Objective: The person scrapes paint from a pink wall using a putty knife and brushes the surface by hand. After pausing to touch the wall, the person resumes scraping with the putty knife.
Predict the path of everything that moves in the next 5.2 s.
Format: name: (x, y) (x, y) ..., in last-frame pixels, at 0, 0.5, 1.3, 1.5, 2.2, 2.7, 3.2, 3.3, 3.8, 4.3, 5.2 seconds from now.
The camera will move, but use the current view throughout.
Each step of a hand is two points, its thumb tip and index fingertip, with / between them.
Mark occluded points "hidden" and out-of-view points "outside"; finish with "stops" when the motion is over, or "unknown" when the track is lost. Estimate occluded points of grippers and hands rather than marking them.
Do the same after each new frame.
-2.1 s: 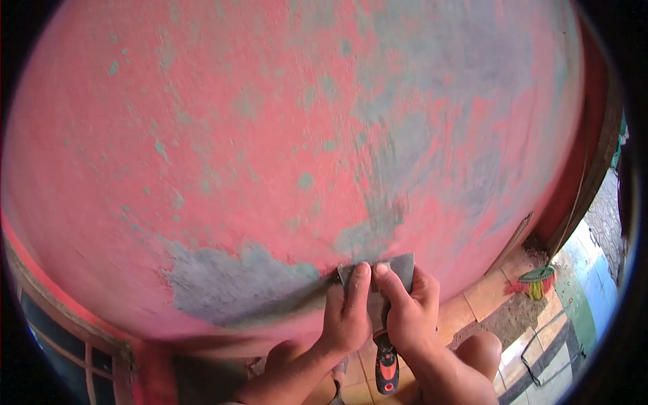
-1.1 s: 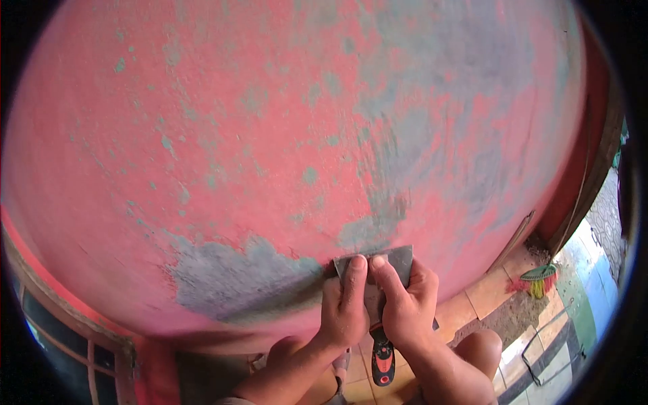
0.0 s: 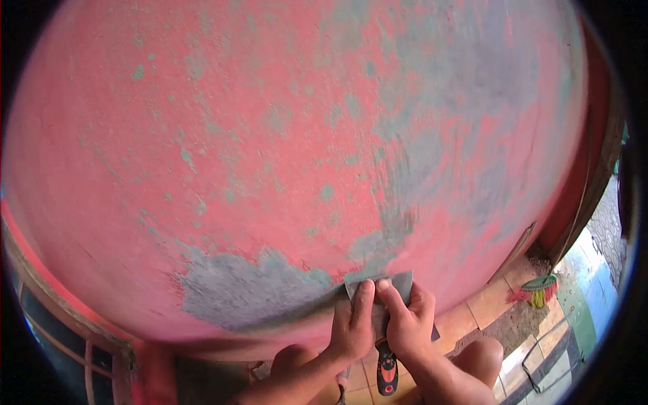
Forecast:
putty knife with black and orange handle: (382, 323) (379, 321) (377, 323) (377, 323) (378, 324) (380, 323) (379, 318) (378, 318) (374, 320) (373, 323) (494, 284)
left hand: (365, 283)/(382, 294) (363, 284)/(379, 292) (362, 281)/(380, 292) (362, 283)/(379, 295) (365, 282)/(380, 290) (363, 281)/(381, 295) (368, 284)/(380, 292) (367, 282)/(379, 292) (357, 281)/(375, 295) (354, 282)/(374, 295) (384, 319)/(400, 293)
right hand: (386, 280)/(381, 287) (380, 283)/(377, 291) (381, 281)/(377, 289) (382, 285)/(378, 291) (383, 279)/(379, 286) (384, 281)/(380, 289) (383, 278)/(380, 285) (383, 280)/(379, 287) (379, 279)/(375, 288) (375, 286)/(371, 292) (522, 237)/(510, 240)

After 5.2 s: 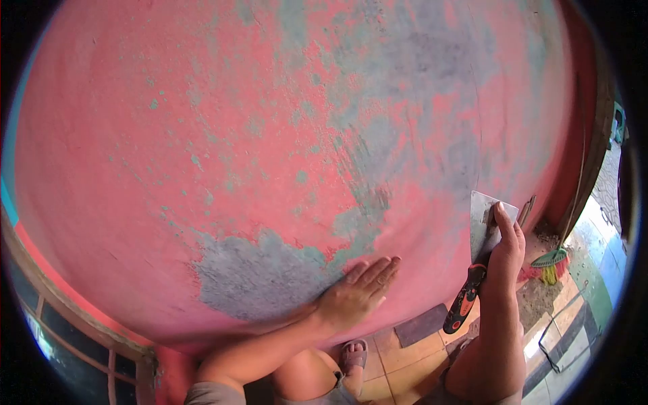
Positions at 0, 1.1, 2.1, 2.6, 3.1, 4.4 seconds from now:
putty knife with black and orange handle: (481, 253) (458, 263) (385, 302) (376, 301) (367, 301) (366, 297)
left hand: (384, 298)/(395, 271) (391, 309)/(392, 301) (365, 263)/(364, 273) (352, 284)/(368, 303) (347, 267)/(370, 277) (350, 261)/(370, 269)
right hand: (502, 206)/(492, 210) (479, 210)/(470, 216) (384, 259)/(380, 272) (375, 259)/(371, 273) (367, 262)/(363, 275) (364, 255)/(364, 267)

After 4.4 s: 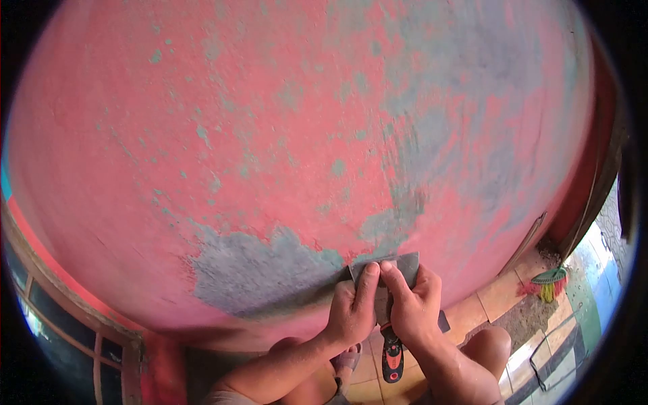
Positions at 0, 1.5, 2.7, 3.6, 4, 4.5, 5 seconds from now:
putty knife with black and orange handle: (385, 308) (383, 308) (386, 310) (372, 320) (368, 313) (374, 307) (375, 313)
left hand: (371, 267)/(389, 277) (371, 270)/(390, 285) (373, 268)/(389, 287) (361, 282)/(375, 296) (357, 279)/(366, 294) (356, 274)/(369, 291) (363, 274)/(377, 286)
right hand: (389, 263)/(385, 275) (389, 271)/(385, 281) (391, 267)/(387, 278) (380, 278)/(375, 288) (375, 275)/(371, 281) (377, 266)/(374, 274) (382, 270)/(378, 280)

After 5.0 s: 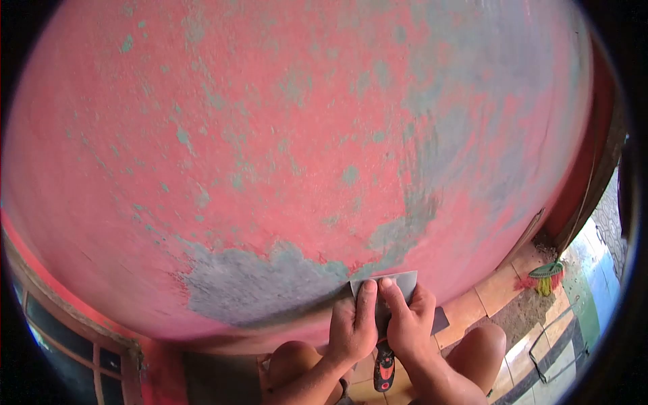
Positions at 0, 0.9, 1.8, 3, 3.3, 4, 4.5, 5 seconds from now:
putty knife with black and orange handle: (383, 322) (389, 317) (391, 319) (483, 287) (476, 295) (406, 314) (411, 310) (418, 301)
left hand: (369, 283)/(382, 293) (372, 275)/(390, 288) (374, 278)/(390, 296) (399, 336)/(408, 317) (410, 336)/(413, 321) (391, 285)/(407, 291) (396, 279)/(409, 283) (395, 262)/(416, 280)
right hand: (389, 277)/(384, 288) (396, 273)/(391, 283) (398, 275)/(392, 286) (507, 240)/(495, 248) (500, 245)/(489, 254) (413, 271)/(407, 285) (411, 265)/(407, 279) (420, 257)/(418, 268)

